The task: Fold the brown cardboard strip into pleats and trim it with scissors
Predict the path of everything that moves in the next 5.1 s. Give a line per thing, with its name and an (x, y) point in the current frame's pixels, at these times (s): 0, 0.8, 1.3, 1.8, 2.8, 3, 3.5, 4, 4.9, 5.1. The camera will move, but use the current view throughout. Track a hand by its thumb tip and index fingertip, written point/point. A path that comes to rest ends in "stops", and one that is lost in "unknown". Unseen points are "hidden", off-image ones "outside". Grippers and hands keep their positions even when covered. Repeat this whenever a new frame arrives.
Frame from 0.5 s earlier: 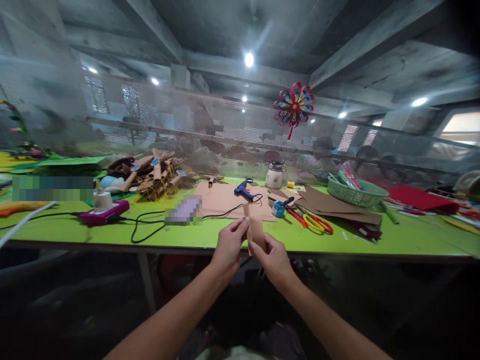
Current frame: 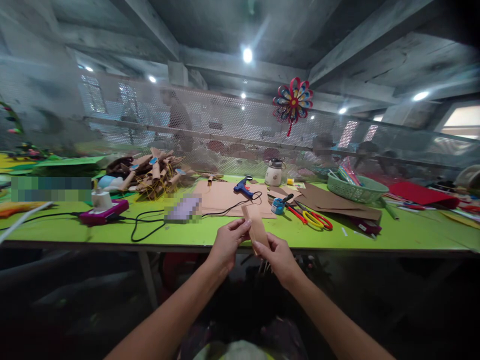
pleated brown cardboard strip: (256, 229) (260, 238) (253, 231) (244, 229) (248, 239) (248, 241) (248, 238) (248, 237) (253, 236) (252, 237)
left hand: (254, 223)/(253, 224) (256, 228)/(250, 222) (247, 220)/(240, 223) (243, 219)/(234, 224) (246, 232)/(240, 237) (247, 233)/(246, 234) (249, 234)/(247, 234) (244, 232)/(243, 236) (235, 232)/(244, 237) (235, 234)/(240, 239)
right hand: (254, 244)/(252, 242) (262, 255)/(259, 259) (262, 243)/(260, 227) (254, 235)/(250, 234) (251, 232)/(250, 234) (251, 233)/(251, 234) (252, 233)/(253, 236) (255, 233)/(255, 236) (266, 235)/(264, 239) (267, 237)/(266, 241)

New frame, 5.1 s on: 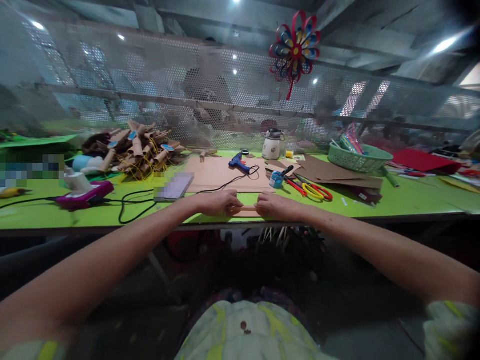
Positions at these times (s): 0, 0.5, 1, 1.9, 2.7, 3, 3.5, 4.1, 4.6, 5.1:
left hand: (230, 211)/(235, 215) (240, 209)/(239, 211) (240, 211)/(240, 212) unknown
right hand: (264, 211)/(263, 215) (259, 213)/(261, 215) (255, 210)/(258, 212) (262, 213)/(258, 214) (261, 219)/(260, 218) (265, 221)/(256, 216) (257, 217)/(259, 218) (258, 216)/(254, 216) (257, 215)/(257, 218) (261, 222)/(257, 202)

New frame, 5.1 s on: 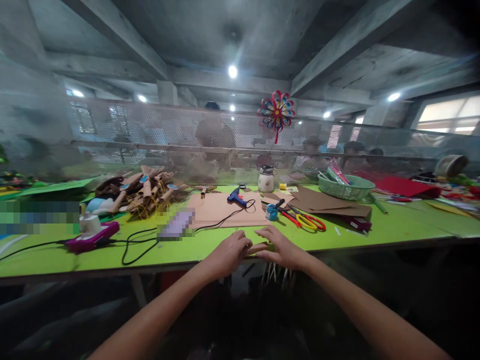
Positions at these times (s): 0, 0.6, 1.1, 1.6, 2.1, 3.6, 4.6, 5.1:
pleated brown cardboard strip: (254, 251) (252, 257) (250, 262) (250, 264) (245, 274) (254, 259) (253, 259) (251, 268)
left hand: (249, 249)/(250, 252) (239, 261)/(239, 262) (239, 264)/(241, 267) (239, 268)/(238, 274) (237, 275)/(239, 284) (259, 259)/(258, 258) (259, 266)/(257, 262) (251, 270)/(253, 276)
right hand: (259, 255)/(254, 235) (262, 256)/(268, 262) (262, 259)/(266, 262) (260, 263)/(263, 268) (257, 270)/(259, 275) (265, 239)/(261, 250) (259, 247)/(262, 253) (258, 250)/(258, 252)

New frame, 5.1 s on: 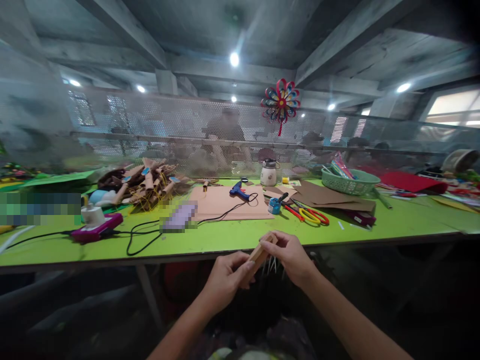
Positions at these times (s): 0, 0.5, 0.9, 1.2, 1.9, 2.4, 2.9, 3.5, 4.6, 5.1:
pleated brown cardboard strip: (255, 261) (257, 263) (264, 269) (262, 272) (252, 245) (254, 238) (248, 237) (250, 243) (250, 244) (253, 234)
left hand: (256, 263)/(257, 269) (253, 264)/(260, 268) (250, 280)/(258, 301) (253, 282)/(260, 310) (247, 236)/(249, 234) (244, 232)/(245, 234) (245, 232)/(246, 235) (248, 235)/(245, 236) (248, 236)/(244, 237) unknown
right hand: (263, 244)/(263, 245) (265, 242)/(264, 248) (277, 271)/(259, 271) (264, 283)/(252, 280) (254, 242)/(254, 245) (250, 236)/(252, 237) (254, 234)/(252, 234) (254, 236)/(255, 237) (252, 234)/(253, 234) (265, 234)/(261, 234)

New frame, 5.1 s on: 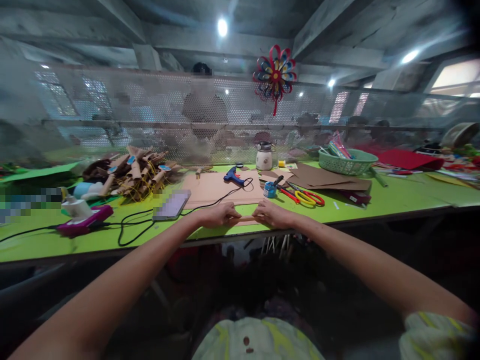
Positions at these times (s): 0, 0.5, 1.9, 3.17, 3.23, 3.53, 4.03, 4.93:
right hand: (259, 218)/(255, 218) (259, 220)/(255, 220) (264, 221)/(255, 221) (261, 225)/(259, 226) (261, 226)/(258, 226) (262, 227)/(257, 225) (264, 224)/(254, 221) (256, 229)/(264, 226)

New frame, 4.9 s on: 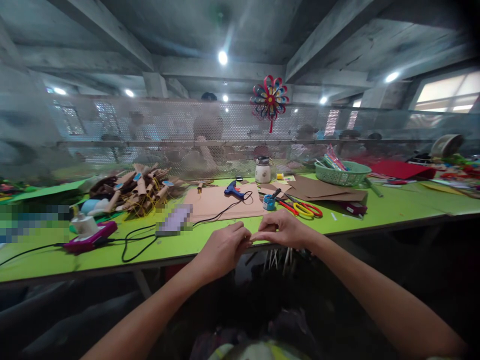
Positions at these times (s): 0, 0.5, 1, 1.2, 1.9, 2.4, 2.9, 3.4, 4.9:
pleated brown cardboard strip: (253, 238) (249, 238) (245, 239) (245, 239) (244, 250) (251, 252) (248, 252) (252, 257) (244, 235)
left hand: (249, 241)/(248, 244) (241, 244)/(237, 247) (237, 245)/(229, 255) (241, 242)/(232, 258) (249, 245)/(247, 250) (254, 249)/(253, 252) (249, 247)/(256, 248) (252, 250)/(261, 255) (238, 232)/(238, 229)
right hand: (256, 241)/(264, 238) (262, 237)/(261, 237) (259, 234)/(255, 236) (256, 227)/(251, 227) (257, 220)/(254, 230) (259, 231)/(253, 245) (263, 237)/(255, 233) (266, 246)/(252, 228) (251, 238)/(250, 242)

